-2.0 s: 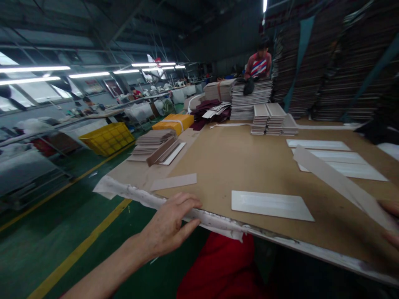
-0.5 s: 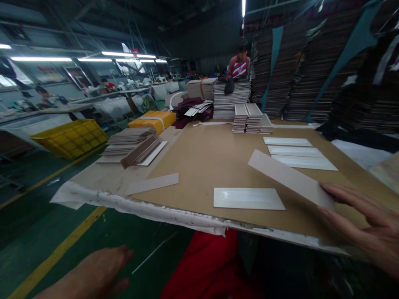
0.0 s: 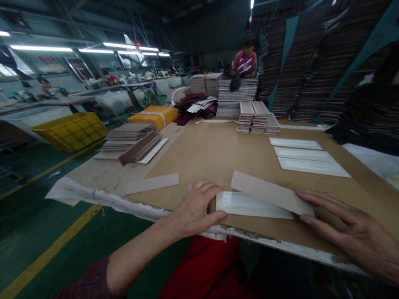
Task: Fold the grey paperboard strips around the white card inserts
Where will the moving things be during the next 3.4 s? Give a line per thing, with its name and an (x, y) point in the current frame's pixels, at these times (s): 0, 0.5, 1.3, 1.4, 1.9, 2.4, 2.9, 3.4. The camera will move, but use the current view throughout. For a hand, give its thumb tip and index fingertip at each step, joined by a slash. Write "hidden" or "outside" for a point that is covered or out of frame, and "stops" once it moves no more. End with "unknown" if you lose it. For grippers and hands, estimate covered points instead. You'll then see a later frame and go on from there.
grey paperboard strip: (271, 193) (261, 203) (257, 203) (256, 203) (256, 204) (254, 202) stops
left hand: (224, 217)/(225, 194) (225, 209)/(225, 183) (225, 208)/(226, 187) (225, 207)/(226, 187) (224, 205)/(227, 188) (222, 203)/(228, 195) stops
right hand: (309, 215)/(298, 196) (293, 215)/(282, 199) (285, 221)/(277, 200) (285, 220)/(277, 199) (285, 219)/(275, 198) (283, 216)/(273, 199) (286, 219)/(274, 201) (284, 221)/(273, 204)

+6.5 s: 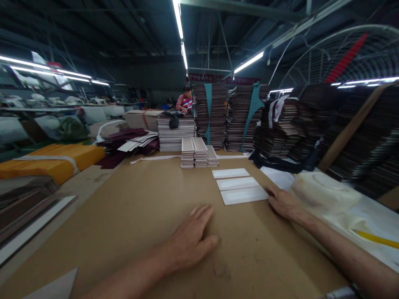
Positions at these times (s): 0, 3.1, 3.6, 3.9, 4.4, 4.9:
grey paperboard strip: hidden (235, 245) (215, 288) (207, 297) (205, 298) (204, 298)
white card insert: (244, 195) (204, 298) outside outside stops
left hand: (215, 240)/(215, 210) outside/(155, 296) outside/(157, 285) outside/(158, 286) outside/(159, 290) outside/(160, 295)
right hand: (271, 196)/(263, 189) (275, 272)/(264, 246) outside/(240, 270) outside/(233, 268) outside/(231, 271) outside/(230, 270)

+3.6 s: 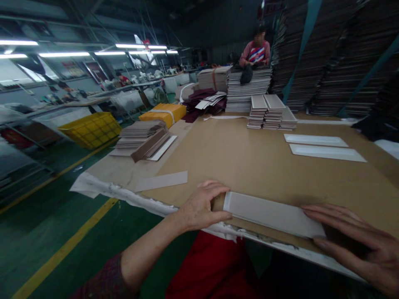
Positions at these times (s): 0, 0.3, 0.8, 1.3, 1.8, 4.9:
grey paperboard strip: (274, 214) (266, 211) (262, 209) (263, 207) (268, 205) (288, 95)
white card insert: (268, 223) (263, 221) (260, 218) (262, 216) (268, 215) (287, 97)
left hand: (231, 219)/(232, 192) (232, 221)/(233, 192) (230, 212)/(234, 194) (230, 211)/(234, 197) (228, 209)/(234, 198) unknown
right hand: (317, 240)/(306, 214) (310, 236)/(299, 210) (307, 234)/(295, 211) (305, 234)/(294, 209) (306, 232)/(289, 212) (279, 123)/(281, 118)

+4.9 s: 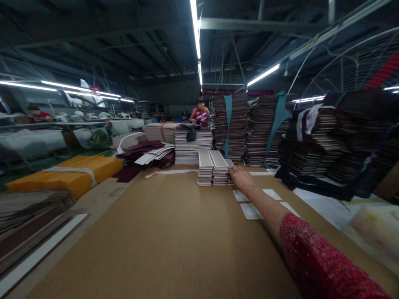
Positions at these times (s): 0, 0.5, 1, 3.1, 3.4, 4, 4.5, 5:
grey paperboard strip: (229, 164) (232, 165) (238, 168) hidden hidden hidden hidden hidden
white card insert: (229, 165) (232, 167) (238, 170) hidden hidden hidden hidden hidden
white card insert: (259, 211) (259, 211) (268, 210) hidden outside outside outside outside
right hand: (229, 180)/(229, 174) (235, 179)/(235, 173) (281, 204)/(284, 202) unknown

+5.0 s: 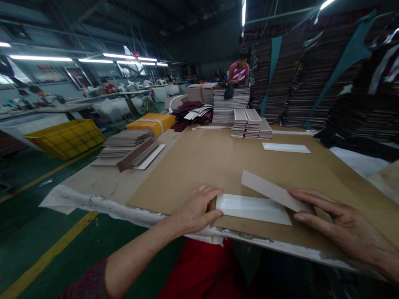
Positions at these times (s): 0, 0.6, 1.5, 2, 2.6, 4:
grey paperboard strip: (276, 193) (251, 207) (248, 207) (248, 207) (250, 207) (251, 209)
white card insert: (252, 208) (249, 216) (246, 217) (247, 216) (250, 216) (251, 218)
left hand: (222, 214)/(227, 194) (224, 216)/(225, 192) (222, 210)/(226, 197) (222, 210)/(225, 199) (221, 208)/(226, 198) (225, 225)/(232, 203)
right hand: (294, 213)/(289, 195) (271, 220)/(264, 205) (268, 220)/(262, 206) (272, 221)/(262, 206) (279, 221)/(268, 208) (289, 225)/(276, 212)

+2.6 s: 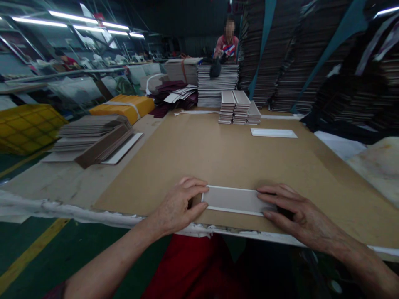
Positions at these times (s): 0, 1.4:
left hand: (206, 204)/(212, 192) (211, 220)/(218, 196)
right hand: (266, 211)/(255, 199) (276, 216)/(264, 203)

